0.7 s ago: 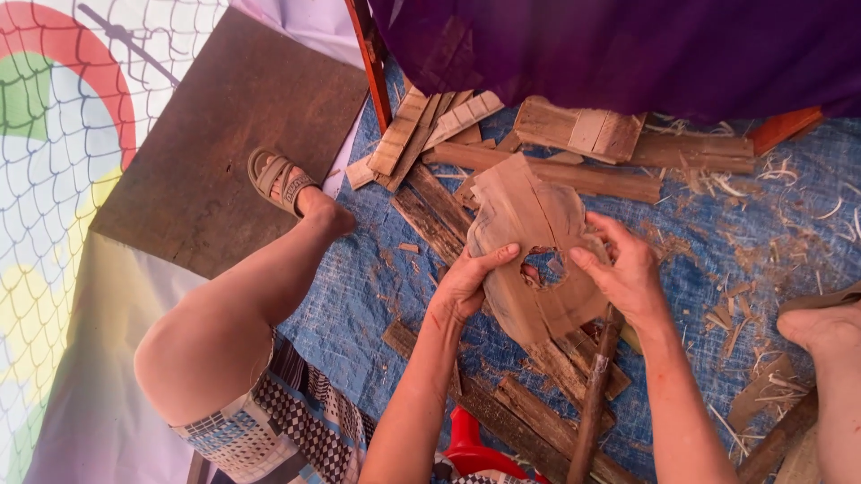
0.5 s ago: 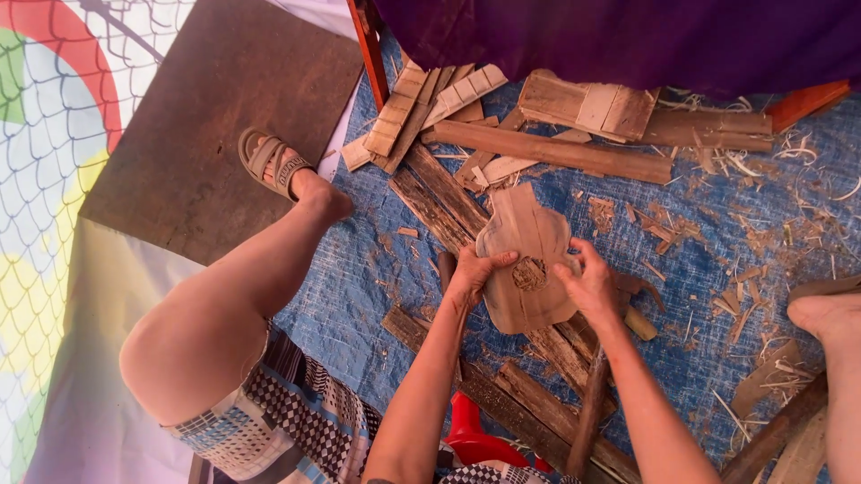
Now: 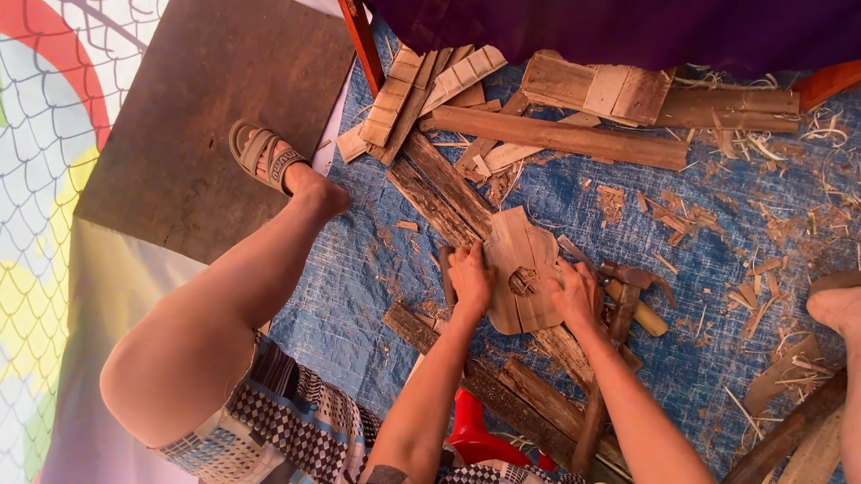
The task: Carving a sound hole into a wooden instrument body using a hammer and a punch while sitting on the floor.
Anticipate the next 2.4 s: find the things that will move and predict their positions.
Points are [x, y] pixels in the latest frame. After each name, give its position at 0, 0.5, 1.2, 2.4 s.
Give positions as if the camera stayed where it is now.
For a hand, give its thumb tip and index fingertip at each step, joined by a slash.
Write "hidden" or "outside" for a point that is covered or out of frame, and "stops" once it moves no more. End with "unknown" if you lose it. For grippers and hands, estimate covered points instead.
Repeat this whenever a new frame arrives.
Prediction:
punch with a dark round handle: [448, 272] [442, 246] [509, 257] [525, 271]
left hand: [493, 268]/[481, 247] [467, 243]/[454, 241] [548, 253]/[532, 256] [558, 273]/[547, 272]
right hand: [550, 283]/[560, 262] [642, 282]/[654, 273] [605, 300]/[636, 300] [607, 305]/[624, 309]

